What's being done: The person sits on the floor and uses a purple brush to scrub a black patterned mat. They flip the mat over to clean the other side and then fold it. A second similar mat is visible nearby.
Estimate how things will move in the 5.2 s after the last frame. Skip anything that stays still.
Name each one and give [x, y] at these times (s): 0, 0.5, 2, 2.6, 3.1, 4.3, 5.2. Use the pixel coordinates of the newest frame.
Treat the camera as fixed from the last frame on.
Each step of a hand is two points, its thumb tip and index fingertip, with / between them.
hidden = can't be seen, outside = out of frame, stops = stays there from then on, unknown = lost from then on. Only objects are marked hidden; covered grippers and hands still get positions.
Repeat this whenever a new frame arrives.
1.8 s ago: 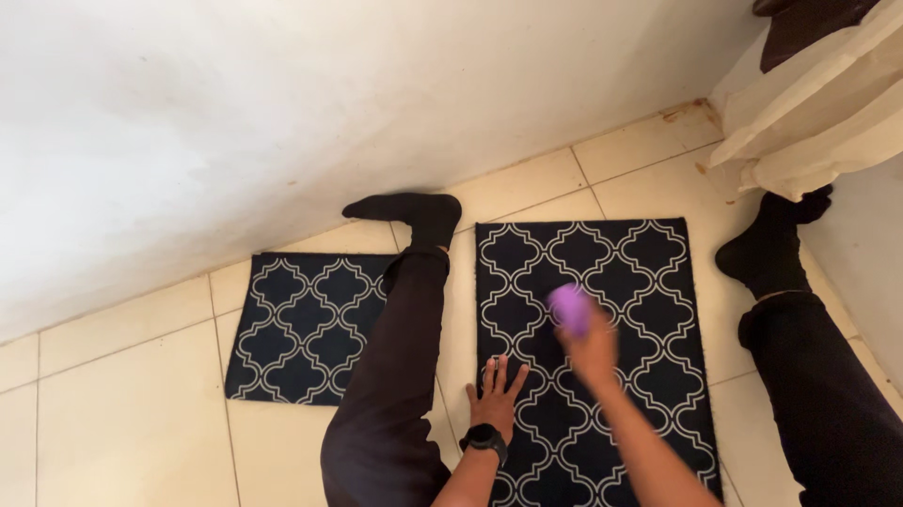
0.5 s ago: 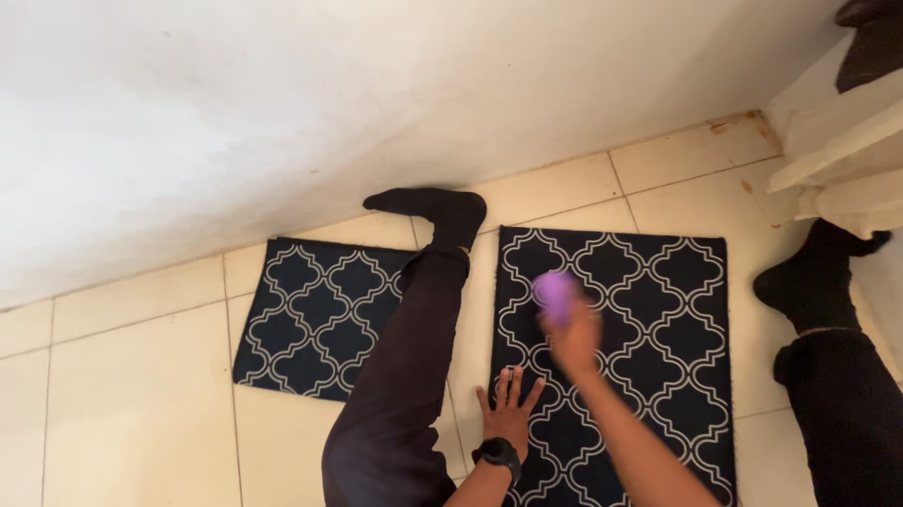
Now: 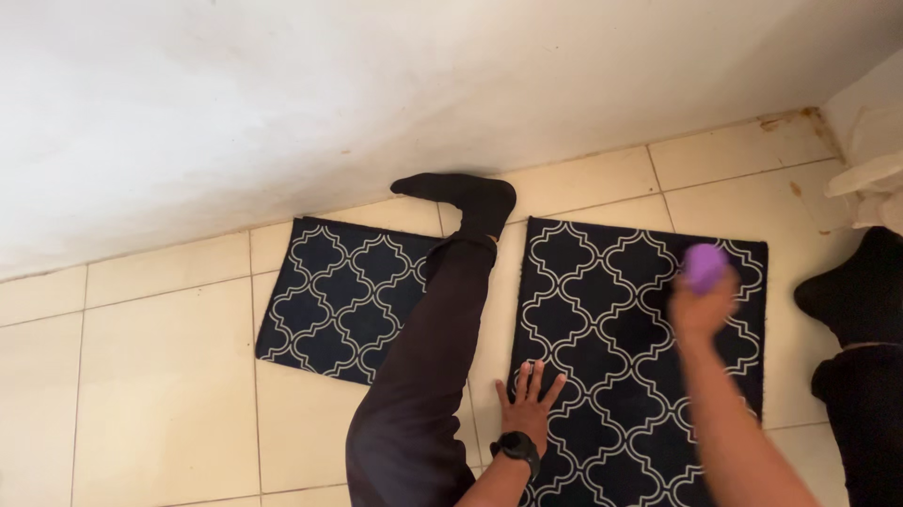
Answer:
black patterned mat: [635, 373] [635, 373] [626, 401] [626, 406] [622, 406] [774, 228] [626, 384]
purple scrub brush: [704, 270] [753, 284] [808, 500] outside stops
left hand: [525, 421]/[563, 375] [526, 423]/[564, 378] [521, 395]/[527, 356] [509, 352]/[511, 356] [503, 354]/[503, 360] [521, 285]/[505, 272] [570, 376]/[509, 361]
right hand: [682, 276]/[717, 262] [725, 286]/[780, 287] outside/[748, 475] [738, 413]/[747, 421] [735, 401]/[730, 404] outside/[902, 379] [639, 431]/[652, 434]

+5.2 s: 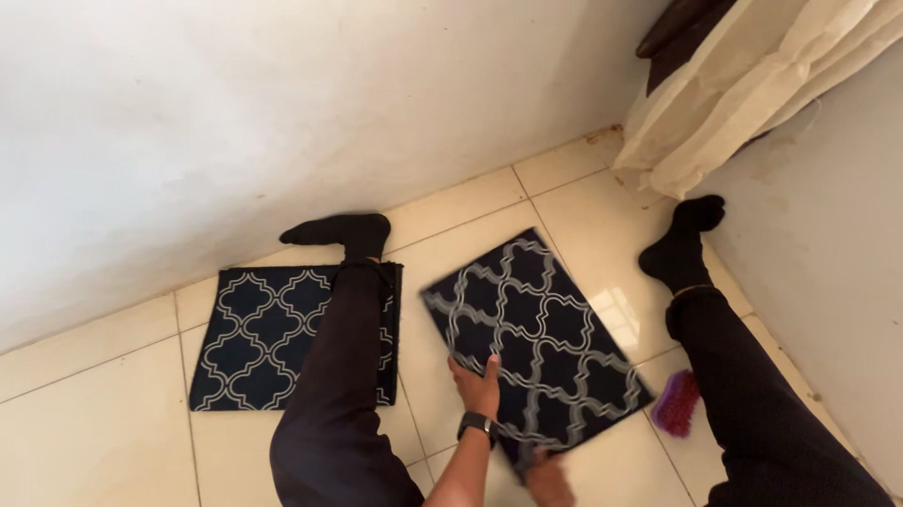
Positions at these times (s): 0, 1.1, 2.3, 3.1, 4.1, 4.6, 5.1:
black patterned mat: [536, 345] [588, 285] [558, 327] [536, 322] [653, 237] [538, 347] [600, 293]
left hand: [495, 353]/[445, 354] [573, 365]/[546, 323] [525, 373]/[502, 372] [511, 366]/[497, 377] [534, 362]/[523, 336] [517, 392]/[490, 385] [526, 368]/[497, 338]
right hand: [558, 388]/[573, 394] [579, 365]/[591, 358] [561, 376]/[572, 364] [567, 362]/[573, 373] [640, 368]/[634, 357] [561, 390]/[569, 387] [585, 387]/[588, 372]

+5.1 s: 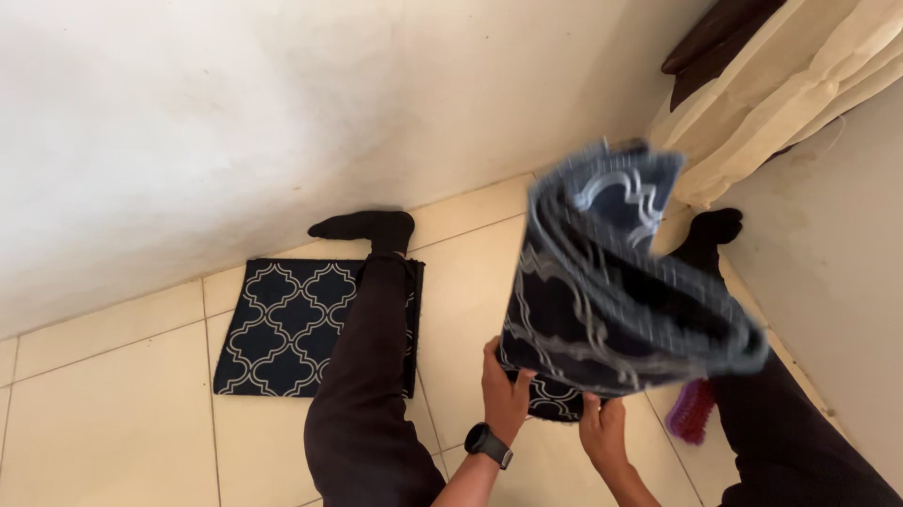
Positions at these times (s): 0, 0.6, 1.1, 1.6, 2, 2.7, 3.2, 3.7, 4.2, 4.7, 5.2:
black patterned mat: [607, 296] [539, 315] [537, 340] [554, 300] [532, 320] [550, 331] [535, 319] [535, 319] [550, 328] [549, 332] [553, 342]
purple scrub brush: [690, 410] [690, 410] [690, 410] [690, 410] [690, 410] [671, 348] [551, 362] [558, 345] [621, 328] [598, 340] [550, 384]
left hand: [534, 365]/[505, 336] [517, 341]/[488, 342] [507, 370]/[479, 361] [539, 349]/[521, 338] [479, 376]/[458, 366] [465, 352]/[457, 319] [541, 418]/[504, 350] [540, 419]/[505, 345] [528, 428]/[512, 345] [526, 428]/[514, 345] [553, 451]/[537, 363]
right hand: [588, 388]/[590, 375] [569, 347]/[585, 351] [551, 378]/[560, 385] [578, 363]/[583, 361] [598, 383]/[606, 387] [662, 348]/[684, 344] [564, 381]/[561, 360] [560, 369]/[567, 335] [604, 340]/[626, 314] [594, 360]/[592, 339] [550, 407]/[543, 375]

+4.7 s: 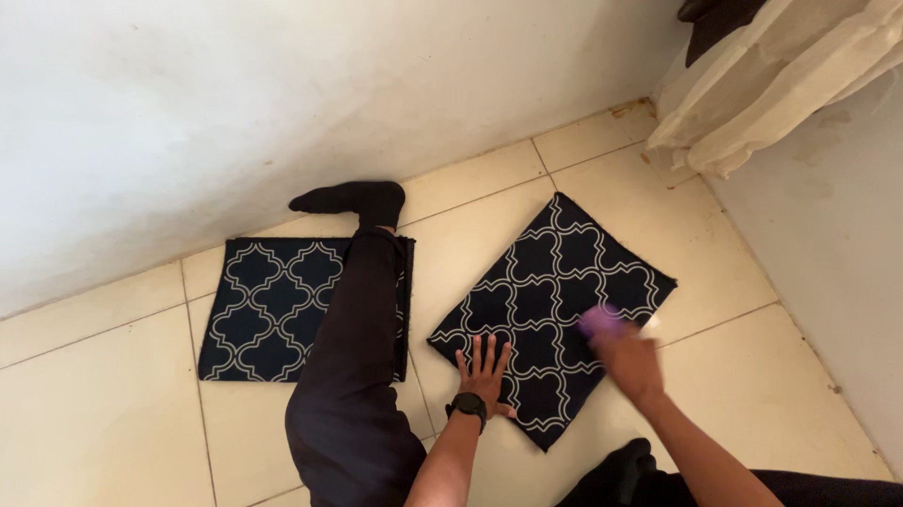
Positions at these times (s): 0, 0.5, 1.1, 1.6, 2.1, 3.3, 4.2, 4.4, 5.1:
black patterned mat: [550, 315] [554, 326] [565, 353] stops
purple scrub brush: [602, 327] [550, 373] [566, 350] [530, 385] [508, 377] [520, 332] [588, 280] [524, 377] [584, 353]
left hand: [525, 417]/[512, 331] [553, 442]/[537, 350] [519, 462]/[542, 373] [502, 385]/[475, 311] stops
right hand: [598, 345]/[596, 323] [551, 394]/[543, 361] [556, 364]/[581, 337] [545, 401]/[511, 388] [522, 386]/[502, 369] [525, 350]/[515, 339] [584, 297]/[599, 274] [533, 391]/[526, 377] [587, 366]/[588, 356]

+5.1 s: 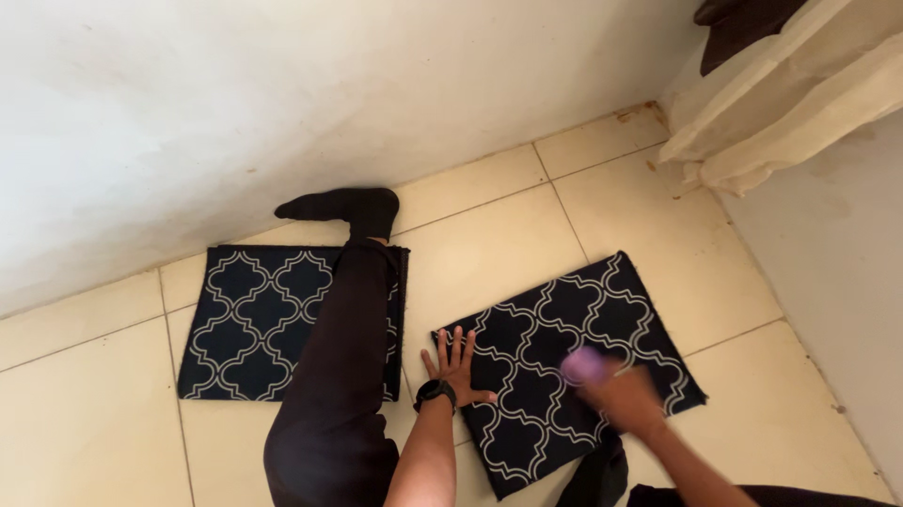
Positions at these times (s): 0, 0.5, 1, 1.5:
purple scrub brush: [587, 369] [527, 421] [539, 395] [593, 376]
left hand: [506, 403]/[476, 324] [507, 404]/[474, 321] [511, 400]/[478, 317] [490, 360]/[454, 308]
right hand: [589, 381]/[590, 370] [534, 435]/[520, 410] [542, 414]/[536, 384] [592, 371]/[605, 345]

